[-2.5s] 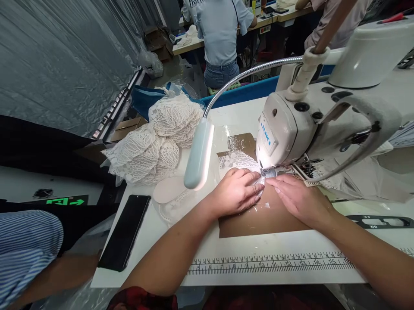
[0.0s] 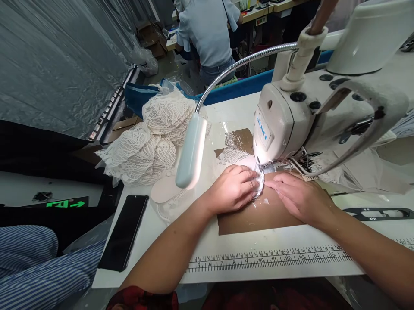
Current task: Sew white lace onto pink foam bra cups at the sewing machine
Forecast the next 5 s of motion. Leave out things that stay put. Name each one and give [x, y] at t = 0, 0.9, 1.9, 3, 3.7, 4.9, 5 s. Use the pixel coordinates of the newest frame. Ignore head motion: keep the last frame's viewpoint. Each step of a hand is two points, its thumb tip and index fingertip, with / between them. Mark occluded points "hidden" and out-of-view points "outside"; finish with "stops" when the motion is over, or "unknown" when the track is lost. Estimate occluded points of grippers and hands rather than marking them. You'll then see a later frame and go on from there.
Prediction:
pink foam bra cup with white lace: [241, 171] [241, 169] [240, 170] [240, 167] [237, 162] [220, 159] [220, 159]
pink foam bra cup with white lace: [169, 193] [169, 193] [169, 193] [169, 193] [169, 193] [171, 194] [163, 202]
left hand: [258, 194]/[260, 187] [254, 186]/[248, 190] [261, 196]/[260, 192] [263, 187]/[260, 176] [257, 180]/[258, 172] [170, 197]/[173, 198] [164, 202]/[169, 202]
right hand: [281, 189]/[263, 185] [279, 190]/[264, 190] [276, 190]/[261, 187] [281, 183]/[266, 174] [280, 183]/[263, 177] [277, 188]/[265, 182] [277, 188]/[266, 182]

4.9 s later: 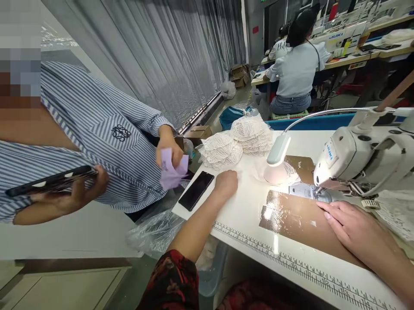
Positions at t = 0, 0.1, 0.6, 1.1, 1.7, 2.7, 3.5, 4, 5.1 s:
pink foam bra cup with white lace: [236, 176] [233, 177] [314, 224] [313, 227] [317, 224] [305, 215] [297, 202] [296, 203] [296, 198]
left hand: [233, 178]/[234, 181] [232, 178]/[233, 181] [337, 257]/[332, 237] [310, 212]/[299, 212] [307, 201]/[299, 201] [307, 208]/[315, 196] [311, 215]/[313, 205] [309, 213]/[312, 202] [306, 205]/[316, 201]
right hand: [330, 214]/[317, 205] [330, 214]/[317, 205] [342, 210]/[326, 201] [335, 214]/[328, 206] [326, 220]/[320, 221] [321, 211]/[317, 199] [335, 209]/[319, 204] [335, 214]/[316, 205] [334, 215]/[314, 202]

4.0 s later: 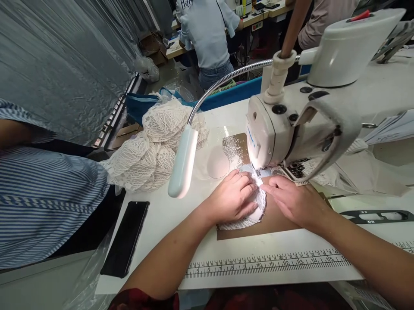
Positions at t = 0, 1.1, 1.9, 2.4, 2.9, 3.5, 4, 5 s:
pink foam bra cup with white lace: [245, 200] [244, 193] [243, 186] [239, 181] [239, 179] [237, 177] stops
left hand: [258, 205]/[258, 188] [253, 196]/[261, 186] [253, 189]/[261, 180] [252, 190]/[255, 176] [250, 190]/[244, 193] [252, 200]/[257, 185] [254, 200]/[257, 183] [250, 200]/[258, 196]
right hand: [278, 192]/[262, 188] [278, 192]/[260, 184] [277, 191]/[261, 184] [275, 189]/[257, 181] [277, 189]/[260, 181] [281, 192]/[259, 186] [283, 189]/[263, 182] [283, 199]/[261, 199]

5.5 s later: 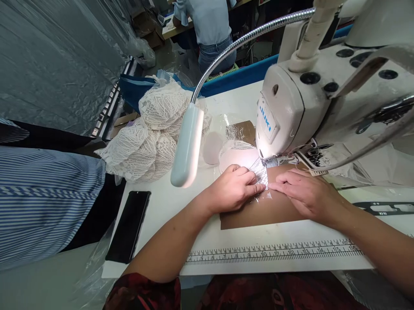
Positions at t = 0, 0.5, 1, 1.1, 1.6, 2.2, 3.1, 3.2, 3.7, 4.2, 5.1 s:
pink foam bra cup with white lace: [243, 165] [242, 165] [241, 163] [241, 162] [236, 156] [236, 164] [244, 179] [244, 179] [243, 177] [243, 174] [236, 162]
left hand: [256, 192]/[265, 187] [261, 187]/[265, 176] [260, 182]/[265, 170] [260, 182]/[265, 170] [256, 175]/[263, 166] [256, 181]/[251, 169] [264, 192]/[266, 181] [263, 191]/[266, 181] [265, 190]/[267, 175] [263, 185]/[266, 172] [248, 173]/[257, 163]
right hand: [289, 191]/[267, 189] [286, 192]/[270, 192] [288, 185]/[270, 184] [289, 184]/[269, 181] [287, 181]/[265, 171] [286, 179]/[267, 172] [289, 180]/[271, 176] [289, 184]/[273, 181] [284, 193]/[272, 193] [286, 187]/[271, 183] [276, 183]/[265, 175]

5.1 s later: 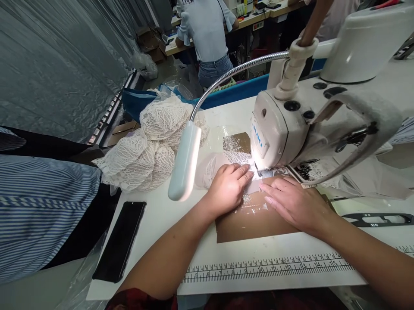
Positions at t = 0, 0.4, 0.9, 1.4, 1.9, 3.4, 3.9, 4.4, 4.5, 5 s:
pink foam bra cup with white lace: [233, 173] [233, 171] [249, 211] [251, 218] [255, 235] [258, 245] [269, 247] [280, 252] [280, 254] [277, 246]
black thread snips: [376, 220] [376, 220] [375, 225] [374, 225] [305, 220] [278, 206] [281, 206] [291, 218] [291, 220] [292, 209]
left hand: [244, 184]/[253, 174] [252, 185]/[249, 171] [256, 238]/[266, 233] [256, 204]/[254, 185] [270, 219]/[267, 213] [277, 225]/[266, 224] [255, 222]/[266, 199] [274, 234]/[269, 223] [277, 227]/[270, 222] [273, 220]/[269, 216]
right hand: [272, 194]/[262, 186] [268, 196]/[259, 184] [364, 231]/[345, 215] [385, 234]/[362, 223] [301, 221]/[275, 200] [268, 210]/[263, 199] [266, 220]/[269, 211] [275, 220]/[278, 223] [276, 222]/[276, 220] [277, 215]/[272, 205]

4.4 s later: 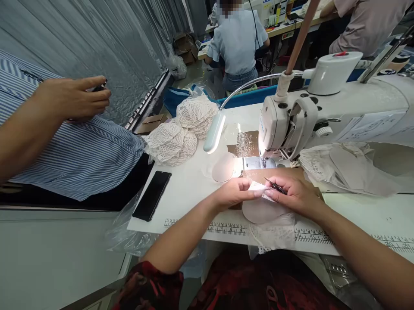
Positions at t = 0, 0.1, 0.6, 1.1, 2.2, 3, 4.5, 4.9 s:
pink foam bra cup with white lace: [225, 168] [225, 168] [225, 168] [225, 168] [225, 168] [225, 168] [225, 168] [234, 147]
pink foam bra cup with white lace: [266, 211] [266, 213] [265, 210] [258, 192] [251, 186] [247, 183] [248, 184] [248, 202]
black thread snips: [277, 187] [277, 188] [280, 183] [277, 180] [270, 179] [270, 183] [268, 189] [260, 208]
left hand: [263, 194]/[262, 194] [266, 192]/[263, 194] [265, 189]/[264, 191] [259, 172]/[257, 170] [255, 174]/[262, 167] [260, 182]/[262, 171] [254, 188]/[257, 176] [240, 152]/[242, 141]
right hand: [266, 190]/[269, 195] [266, 191]/[268, 193] [269, 188]/[268, 184] [269, 181]/[274, 184] [275, 180]/[264, 170] [277, 182]/[265, 174] [274, 188]/[258, 178] [273, 206]/[258, 206]

